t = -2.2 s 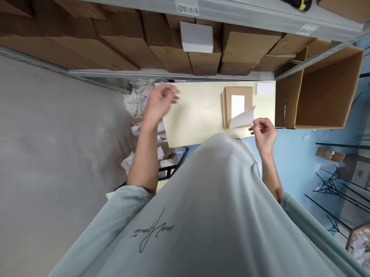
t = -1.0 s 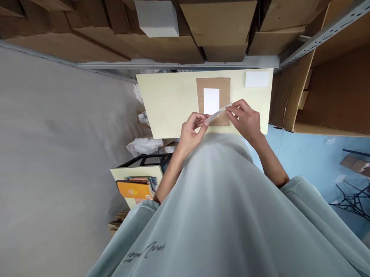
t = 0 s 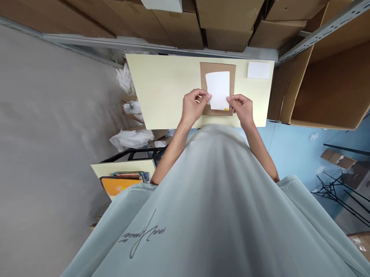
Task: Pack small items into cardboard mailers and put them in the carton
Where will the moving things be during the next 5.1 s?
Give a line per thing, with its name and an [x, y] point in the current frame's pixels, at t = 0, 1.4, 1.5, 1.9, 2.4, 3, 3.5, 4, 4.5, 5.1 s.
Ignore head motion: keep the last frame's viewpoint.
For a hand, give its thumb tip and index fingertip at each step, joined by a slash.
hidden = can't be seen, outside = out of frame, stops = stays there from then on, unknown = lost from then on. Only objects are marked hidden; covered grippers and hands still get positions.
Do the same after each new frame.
left hand: [211, 94]/[207, 97] [208, 94]/[206, 94] [209, 93]/[206, 94] [208, 93]/[206, 94] [209, 93]/[207, 94] [215, 88]/[207, 82] [217, 96]/[215, 81] [217, 95]/[216, 80] [218, 87]/[213, 69] [215, 93]/[213, 75]
right hand: [224, 94]/[228, 101] [221, 94]/[223, 98] [222, 95]/[223, 98] [222, 95]/[223, 99] [222, 96]/[223, 99] [216, 88]/[221, 82] [223, 98]/[220, 89] [216, 93]/[218, 80] stops

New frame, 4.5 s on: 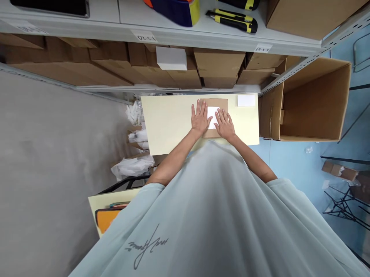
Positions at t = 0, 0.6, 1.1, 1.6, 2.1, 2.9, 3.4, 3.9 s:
white adhesive label: [213, 117] [213, 117] [212, 119] [224, 119] [272, 132] [336, 120] [297, 121] [282, 121]
small brown cardboard mailer box: [214, 117] [214, 117] [214, 117] [221, 130] [264, 140] [326, 129] [308, 122] [284, 126]
left hand: [215, 116]/[210, 103] [213, 120]/[210, 107] [201, 129]/[197, 119] [207, 135]/[208, 126] [253, 144]/[250, 137] [316, 132]/[306, 125] [302, 121]/[301, 120] [280, 126]/[279, 126]
right hand: [214, 123]/[215, 112] [213, 121]/[215, 110] [224, 128]/[233, 122] [229, 147]/[231, 136] [268, 164]/[263, 152] [329, 151]/[331, 143] [315, 120]/[314, 121] [287, 126]/[289, 124]

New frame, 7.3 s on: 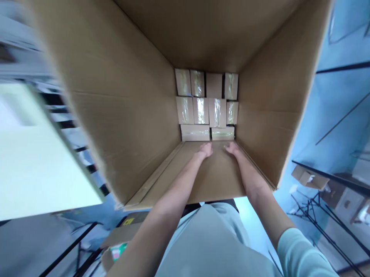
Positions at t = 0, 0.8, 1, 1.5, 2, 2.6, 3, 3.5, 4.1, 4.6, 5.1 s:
left hand: [214, 151]/[214, 145] outside unknown
right hand: [224, 147]/[227, 144] outside unknown

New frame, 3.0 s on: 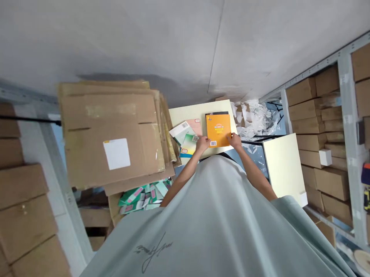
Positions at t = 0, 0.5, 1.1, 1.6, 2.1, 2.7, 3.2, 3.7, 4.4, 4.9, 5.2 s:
orange book: [219, 129] [217, 130] [245, 140] [296, 157] [314, 177] [330, 173] [328, 185] [332, 177] [334, 181] [332, 195] [310, 169]
left hand: [211, 141]/[210, 141] [213, 138]/[210, 140] [240, 146]/[237, 152] [304, 157]/[296, 154] [313, 173]/[310, 168] [335, 177]/[322, 173] [333, 182]/[319, 174] [334, 185]/[325, 182] [338, 180]/[325, 173] [334, 205]/[329, 203] [314, 169]/[309, 164]
right hand: [228, 137]/[231, 136] [227, 145]/[228, 140] [254, 152]/[255, 153] [300, 172]/[296, 170] [327, 182]/[314, 178] [336, 185]/[328, 180] [343, 196]/[330, 189] [338, 190]/[327, 182] [342, 193]/[327, 184] [331, 187]/[317, 181] [307, 176]/[303, 176]

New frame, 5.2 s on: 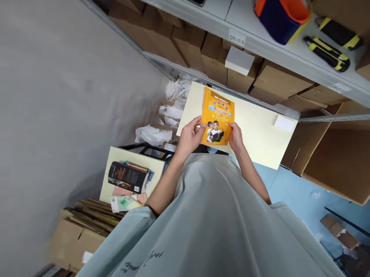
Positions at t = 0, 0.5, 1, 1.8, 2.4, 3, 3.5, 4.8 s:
orange book: [217, 118] [199, 102] stops
small white foam sheet: hidden [172, 113] [172, 113] [172, 113] [162, 110] [175, 113] [167, 118] [174, 117]
left hand: [206, 124]/[205, 118] [187, 111]/[192, 106] [168, 117]/[169, 115] [174, 122]/[175, 121] [169, 117]/[173, 119] [168, 113]/[169, 115] [161, 120]/[162, 118] [166, 117]/[166, 119]
right hand: [230, 124]/[231, 126] [204, 107]/[207, 107] [161, 107]/[163, 106] [184, 113]/[189, 110] [164, 111]/[165, 112] [176, 105]/[180, 108] [164, 120]/[167, 121] [181, 118]/[182, 117]

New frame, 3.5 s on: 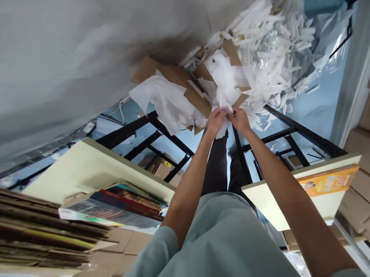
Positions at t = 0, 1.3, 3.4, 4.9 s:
small white foam sheet: [224, 99] [222, 85] hidden hidden
long white foam sheet: hidden hidden [230, 87] [288, 207]
left hand: [225, 112]/[228, 112] [217, 85]/[214, 86] [212, 89]/[213, 90] unknown
right hand: [226, 113]/[226, 113] [236, 109]/[236, 105] [231, 72]/[237, 76] [295, 226]/[294, 230]

